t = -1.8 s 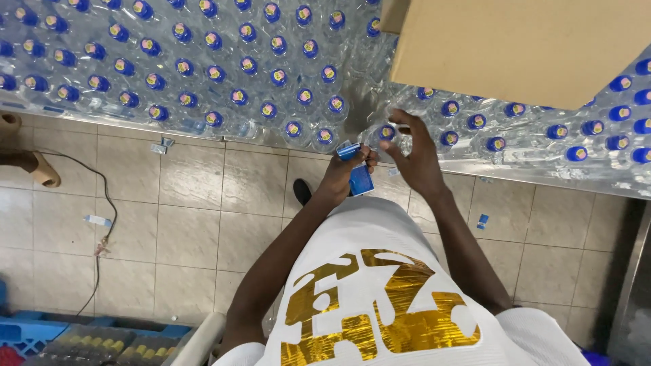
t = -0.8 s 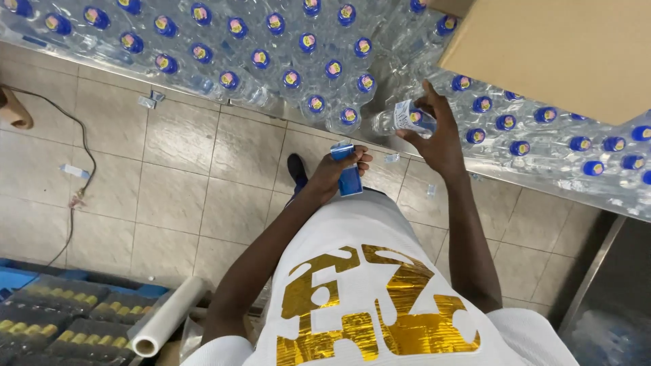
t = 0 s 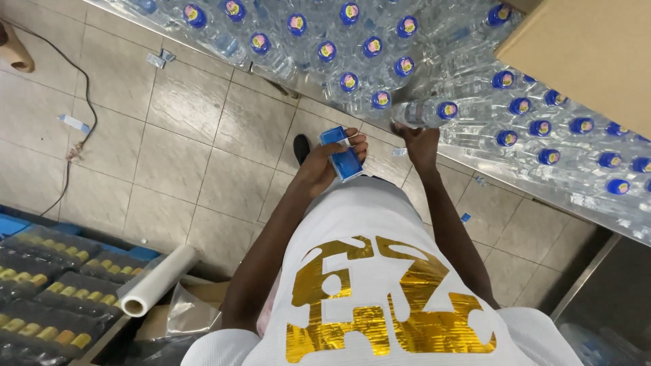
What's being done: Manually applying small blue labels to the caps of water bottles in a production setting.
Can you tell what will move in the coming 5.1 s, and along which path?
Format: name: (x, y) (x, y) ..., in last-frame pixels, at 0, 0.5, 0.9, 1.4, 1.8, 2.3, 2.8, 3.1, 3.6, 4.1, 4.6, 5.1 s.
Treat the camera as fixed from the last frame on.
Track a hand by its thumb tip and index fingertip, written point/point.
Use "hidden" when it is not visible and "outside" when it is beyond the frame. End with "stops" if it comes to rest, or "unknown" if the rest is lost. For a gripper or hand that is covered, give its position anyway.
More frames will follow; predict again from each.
stack of blue and white labels: (342, 155) (341, 152) (335, 159) (327, 152) (359, 150) (372, 143) (374, 148) (379, 150) (381, 152) (386, 148) (415, 129) (409, 120)
clear water bottle with blue cap: (423, 113) (423, 112) (425, 72) (422, 17) stops
clear water bottle with blue cap: (477, 86) (477, 86) (477, 86) (483, 83) (457, 92) (432, 102) stops
blue and white sleeve label: hidden hidden hidden hidden hidden hidden (426, 123) (419, 142) (431, 143) (462, 119) (458, 131) (455, 108)
left hand: (352, 147)/(358, 130) (346, 143)/(354, 126) (339, 150)/(349, 143) (331, 145)/(336, 142) (375, 141)/(368, 135) (389, 133)/(384, 124) (398, 137)/(395, 135) (409, 141)/(397, 133) (409, 145)/(394, 139) (415, 146)/(402, 141) (449, 136)/(436, 130) (439, 109)/(428, 107)
right hand: (390, 127)/(402, 113) (386, 127)/(423, 104) (431, 80)/(429, 81) (456, 86)/(479, 62) (466, 80)/(482, 80) (401, 193)/(398, 148) (454, 126)/(473, 108) (440, 136)/(448, 116) (442, 136)/(456, 118) (459, 95)/(456, 89) (456, 110)/(452, 115) (470, 95)/(469, 98)

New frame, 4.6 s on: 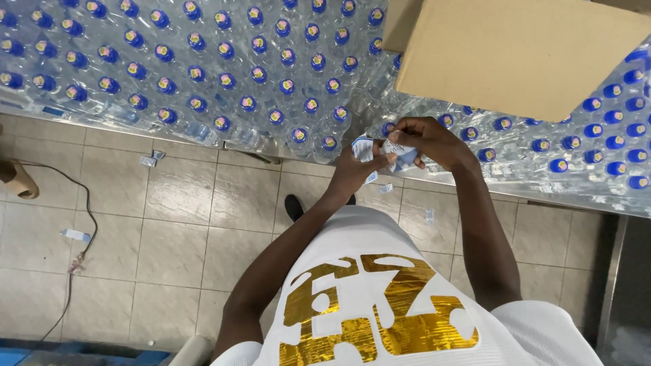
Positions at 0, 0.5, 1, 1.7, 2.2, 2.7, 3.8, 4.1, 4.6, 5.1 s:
stack of blue and white labels: (365, 160) (363, 155) (367, 153) (369, 153) (364, 168) (343, 191) (315, 193) (320, 191) (330, 181) (338, 185)
clear water bottle with blue cap: (378, 132) (378, 132) (378, 132) (378, 132) (378, 132) (373, 138) (371, 134) (350, 111) (353, 104) (353, 104)
blue and white sleeve label: (400, 153) (395, 136) (392, 127) (389, 127) (385, 133) (378, 137) (367, 137) hidden hidden hidden
left hand: (393, 158)/(383, 156) (383, 140)/(375, 141) (379, 131)/(373, 138) (377, 133)/(368, 138) (376, 153)/(368, 154) (359, 180)/(353, 176) (318, 181)/(325, 171) (326, 180)/(332, 173) (341, 173)/(336, 169) (350, 183)/(345, 172)
right hand: (392, 136)/(391, 141) (402, 123)/(404, 125) (390, 93)/(392, 102) (399, 130)/(398, 118) (382, 144)/(384, 120) (367, 151)/(400, 106) (360, 147)/(385, 125) (357, 129)/(372, 108) (342, 188)/(349, 156) (429, 147)/(445, 140)

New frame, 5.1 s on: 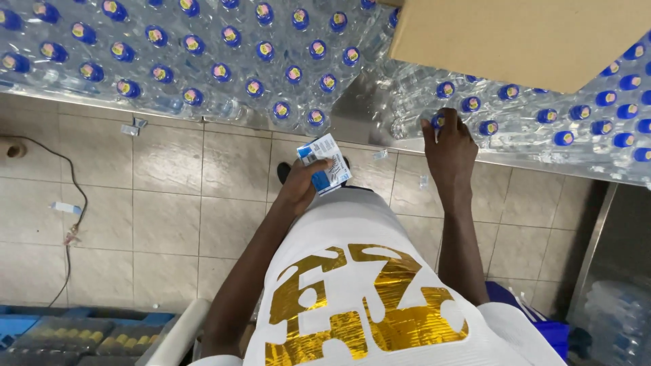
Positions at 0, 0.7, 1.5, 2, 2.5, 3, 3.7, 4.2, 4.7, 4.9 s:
stack of blue and white labels: (324, 164) (324, 161) (318, 161) (319, 162) (310, 162) (300, 162) (303, 163) (332, 174) (333, 160) (337, 159)
clear water bottle with blue cap: (417, 125) (357, 127) (357, 127) (357, 127) (358, 124) (361, 120) (364, 68) stops
clear water bottle with blue cap: (423, 99) (423, 99) (423, 99) (423, 99) (423, 99) (423, 99) (423, 99) (414, 107) (376, 120) (374, 121)
blue and white sleeve label: hidden (352, 138) (378, 105) (370, 114) (362, 122) (358, 122) hidden hidden hidden hidden
left hand: (337, 162)/(332, 148) (343, 163)/(332, 154) (341, 164)/(332, 153) (338, 166)/(334, 155) (325, 166)/(326, 156) (314, 166)/(315, 156) (320, 165)/(320, 161) (337, 170)/(350, 152) (347, 157)/(344, 150) (352, 149)/(353, 149)
right hand: (422, 121)/(440, 114) (345, 160)/(356, 118) (394, 106)/(402, 93) (366, 130)/(383, 109) (348, 136)/(385, 96) (343, 137)/(360, 118) (359, 98)/(382, 70) (421, 90)/(439, 94) (373, 124)/(393, 107) (349, 189)/(346, 172)

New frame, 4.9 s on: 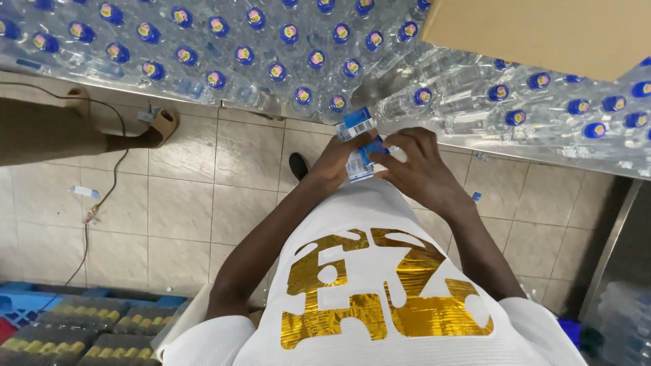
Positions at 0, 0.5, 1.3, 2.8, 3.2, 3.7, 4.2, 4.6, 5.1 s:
stack of blue and white labels: (361, 144) (358, 150) (349, 153) (353, 153) (346, 155) (348, 153) (348, 150) (343, 152) (338, 153)
blue and white sleeve label: (372, 153) (425, 99) (437, 108) (427, 97) (420, 102) (415, 98) (419, 92) (408, 101) (400, 106)
left hand: (378, 133)/(378, 134) (368, 120)/(375, 137) (365, 131)/(367, 141) (368, 134)/(369, 140) (360, 135)/(363, 141) (360, 136)/(361, 138) (364, 131)/(366, 137) (357, 131)/(360, 137) (344, 148)/(353, 132)
right hand: (374, 174)/(372, 156) (440, 98)/(456, 86) (442, 99)/(435, 90) (431, 80)/(431, 91) (415, 85)/(417, 85) (411, 65)/(419, 60) (401, 102)/(450, 71) (389, 113)/(439, 80) (382, 117)/(400, 102)

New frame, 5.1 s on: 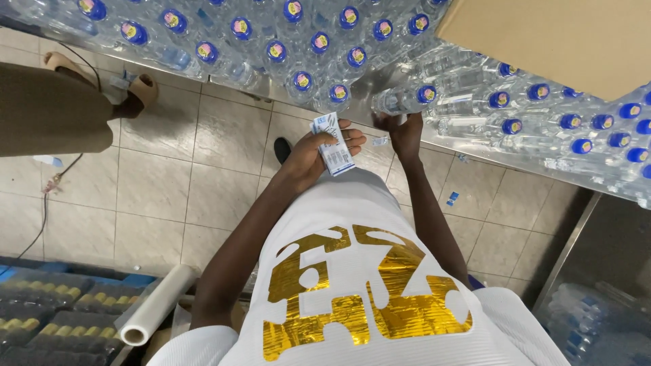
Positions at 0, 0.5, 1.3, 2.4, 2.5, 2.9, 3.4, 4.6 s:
stack of blue and white labels: (333, 144) (330, 143) (343, 147) (356, 140) (360, 142) (350, 142) (347, 141) (321, 144)
clear water bottle with blue cap: (404, 100) (403, 100) (384, 72) stops
clear water bottle with blue cap: (478, 78) (478, 78) (446, 86) (412, 106) stops
blue and white sleeve label: hidden hidden hidden (381, 136) (390, 131) (457, 103) (452, 91) (373, 112)
left hand: (340, 140)/(350, 124) (341, 138)/(347, 125) (355, 143)/(357, 131) (378, 129)/(375, 126) (379, 131)/(378, 129) (367, 130)/(366, 131) (364, 129)/(363, 131) (337, 129)/(337, 130)
right hand: (379, 111)/(399, 97) (396, 120)/(412, 99) (459, 63)/(494, 43) (392, 135)/(422, 111) (376, 137)/(397, 116) (475, 106)/(486, 103) (470, 98)/(476, 93) (386, 126)/(386, 116)

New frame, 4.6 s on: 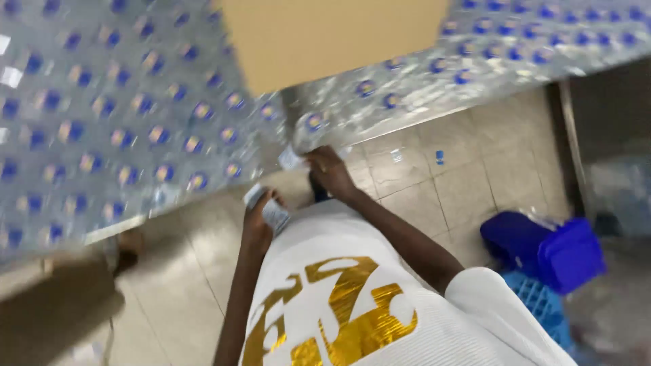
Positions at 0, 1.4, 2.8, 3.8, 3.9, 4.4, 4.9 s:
stack of blue and white labels: (267, 207) (299, 180) (267, 209) (251, 202) (249, 203) (250, 208) (252, 203)
clear water bottle with blue cap: (307, 132) (307, 132) (307, 132) (307, 130) (304, 130) (305, 129) (270, 150)
blue and white sleeve label: (292, 158) (329, 167) (327, 140) (312, 128) (305, 130) (303, 132) hidden
left hand: (271, 188)/(274, 188) (316, 176)/(308, 165) (266, 187)/(276, 192) (249, 186)/(256, 180) (248, 190)/(252, 180) (250, 203)/(252, 182) (252, 196)/(257, 184)
right hand: (310, 162)/(304, 154) (343, 170)/(342, 164) (328, 147)/(328, 149) (301, 145)/(328, 99) (298, 146)/(311, 110) (299, 150)/(309, 121) (272, 160)/(285, 135)

